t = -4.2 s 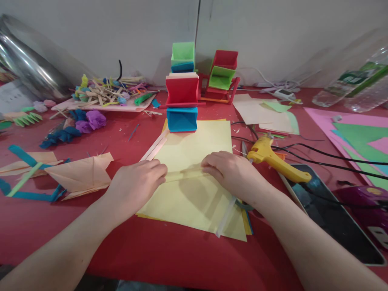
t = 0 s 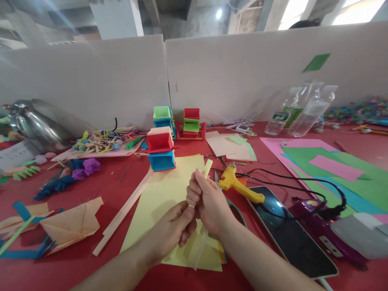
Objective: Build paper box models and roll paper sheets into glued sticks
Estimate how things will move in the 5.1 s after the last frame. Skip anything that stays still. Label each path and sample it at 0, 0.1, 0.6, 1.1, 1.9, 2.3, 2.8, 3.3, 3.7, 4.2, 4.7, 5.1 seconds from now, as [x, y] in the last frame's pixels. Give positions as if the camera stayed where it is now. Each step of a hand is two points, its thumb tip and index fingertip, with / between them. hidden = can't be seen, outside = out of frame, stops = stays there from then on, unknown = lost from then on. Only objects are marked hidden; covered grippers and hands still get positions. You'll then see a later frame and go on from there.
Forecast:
rolled yellow paper stick: [194, 200] [196, 200] [197, 210] [201, 217] [201, 214] [194, 216] [199, 202] [203, 204] [199, 201] [196, 206] [199, 211] [200, 213]
left hand: [196, 204]/[195, 219] [197, 205]/[194, 220] [202, 216]/[198, 226] [205, 224]/[200, 243] [204, 219]/[202, 232] [201, 216]/[197, 233] [197, 211]/[192, 234] [196, 217]/[197, 235] [197, 213]/[193, 226] [196, 216]/[187, 224] [200, 220]/[192, 226] [200, 218]/[194, 239]
right hand: [196, 169]/[197, 183] [200, 167]/[198, 180] [213, 159]/[206, 176] [220, 157]/[214, 180] [225, 155]/[219, 177] [209, 163]/[209, 184] [204, 163]/[202, 185] [234, 148]/[229, 164] [208, 162]/[202, 184] [217, 159]/[214, 179] [222, 157]/[216, 178] [222, 157]/[218, 180]

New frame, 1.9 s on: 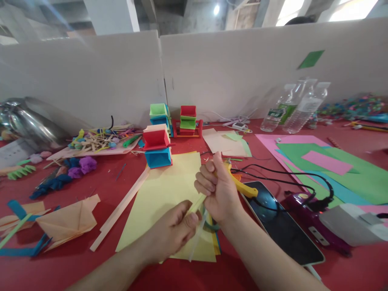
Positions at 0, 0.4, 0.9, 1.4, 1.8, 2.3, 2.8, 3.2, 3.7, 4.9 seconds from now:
rolled yellow paper stick: [195, 207] [188, 209] [194, 196] [198, 198] [193, 195] [191, 200] [194, 204] [194, 205] [187, 187] [146, 173]
yellow hot glue gun: [238, 184] [238, 184] [238, 184] [238, 184] [238, 184] [238, 184] [238, 184] [238, 184] [238, 184] [225, 166]
left hand: [199, 211]/[197, 224] [195, 209]/[192, 226] [192, 205]/[187, 226] [191, 210]/[192, 228] [192, 207]/[188, 219] [191, 210]/[183, 218] [195, 213]/[187, 220] [194, 211]/[189, 231] [166, 189]/[186, 193] [137, 163]/[144, 163]
right hand: [218, 150]/[213, 171] [203, 157]/[203, 178] [199, 158]/[197, 179] [228, 143]/[223, 158] [202, 157]/[197, 178] [211, 153]/[208, 173] [216, 151]/[211, 172] [215, 151]/[211, 174] [202, 156]/[200, 162] [228, 175]/[223, 160]

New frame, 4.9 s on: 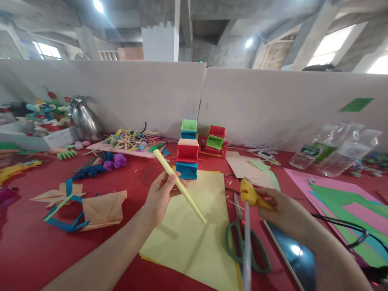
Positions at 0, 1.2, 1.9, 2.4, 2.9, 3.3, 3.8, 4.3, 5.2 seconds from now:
rolled yellow paper stick: [180, 185] [187, 192] [185, 189] [189, 197] [191, 199] [188, 194] [185, 190] [180, 184] [172, 176]
yellow hot glue gun: [253, 196] [224, 204] [225, 205] [227, 203] [229, 203] [228, 204] [224, 206] stops
left hand: [175, 174]/[179, 175] [187, 182]/[190, 182] [184, 181]/[188, 180] [190, 185]/[193, 185] [194, 189]/[196, 190] [189, 184]/[193, 184] [185, 180]/[189, 180] [179, 175]/[183, 173] [169, 167]/[173, 166]
right hand: [256, 207]/[250, 190] [212, 212]/[211, 217] [215, 213]/[211, 217] [214, 212]/[213, 218] [215, 210]/[212, 214] [215, 211]/[210, 212] [214, 215]/[210, 215] stops

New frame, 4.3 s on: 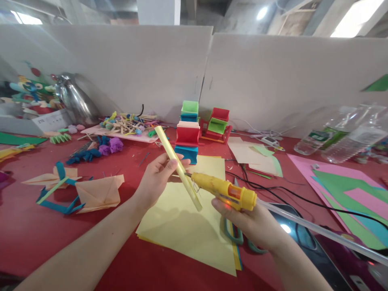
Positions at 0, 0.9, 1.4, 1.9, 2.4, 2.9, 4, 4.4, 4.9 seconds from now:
rolled yellow paper stick: [179, 168] [170, 160] [157, 151] [181, 175] [185, 178] [183, 174] [190, 182] [190, 184] [186, 198]
yellow hot glue gun: [226, 192] [226, 193] [244, 177] [261, 192] [269, 199] stops
left hand: [178, 158]/[183, 157] [167, 150]/[171, 149] [150, 142]/[155, 142] [175, 158]/[180, 158] [181, 167]/[183, 168] [179, 165]/[184, 162] [191, 177]/[197, 172] [189, 176]/[197, 173] [192, 179]/[200, 183]
right hand: [214, 201]/[208, 199] [214, 202]/[209, 200] [238, 184]/[241, 185] [256, 191]/[256, 180] [197, 200]/[206, 212] [203, 197]/[200, 197] [200, 198]/[197, 200] [201, 194]/[191, 208] [207, 182]/[197, 182]

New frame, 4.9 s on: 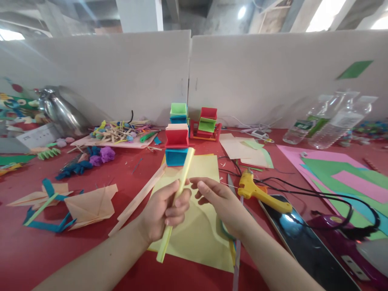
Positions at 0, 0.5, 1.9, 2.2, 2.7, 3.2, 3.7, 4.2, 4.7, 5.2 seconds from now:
rolled yellow paper stick: [177, 200] [185, 207] [209, 195] [207, 190] [202, 200] [196, 215] [196, 214] [203, 204] [209, 192] [188, 192]
left hand: [182, 181]/[190, 184] [190, 189]/[198, 195] [200, 202]/[206, 219] [199, 202]/[204, 217] [205, 210]/[206, 220] [202, 203]/[207, 214] [202, 206]/[207, 216] [200, 204]/[204, 218] [196, 205]/[197, 218] [154, 179]/[151, 180]
right hand: [197, 182]/[188, 183] [196, 188]/[189, 190] [217, 170]/[213, 174] [202, 183]/[202, 180] [199, 185]/[199, 183] [206, 178]/[205, 184] [207, 176]/[207, 184] [209, 178]/[208, 181] [227, 165]/[225, 172] [220, 171]/[221, 169]

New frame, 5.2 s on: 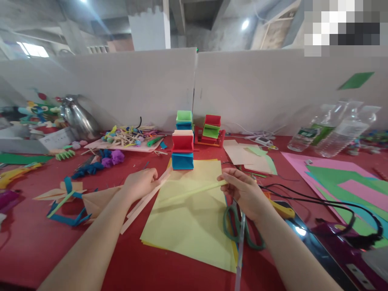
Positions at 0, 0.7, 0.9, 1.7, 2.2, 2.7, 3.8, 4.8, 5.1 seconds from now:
rolled yellow paper stick: [193, 192] [185, 210] [185, 209] [184, 202] [184, 202] [184, 202] [188, 192] [188, 176] [194, 197]
peach paper strips: [144, 201] [144, 198] [149, 189] [161, 179] [157, 180] [156, 186] [158, 178] stops
left hand: [161, 181]/[157, 182] [155, 182]/[153, 182] [157, 174]/[155, 174] [164, 160]/[160, 161] [162, 159]/[159, 160] [166, 166]/[161, 167] [184, 194]/[187, 195] [185, 181]/[190, 182] [194, 190]/[203, 193]
right hand: [222, 174]/[223, 173] [212, 215]/[209, 211] [208, 216]/[206, 213] [196, 196]/[194, 200] [203, 191]/[199, 195] [210, 190]/[211, 197] [225, 177]/[227, 186] [243, 165]/[244, 178] [238, 168]/[235, 166]

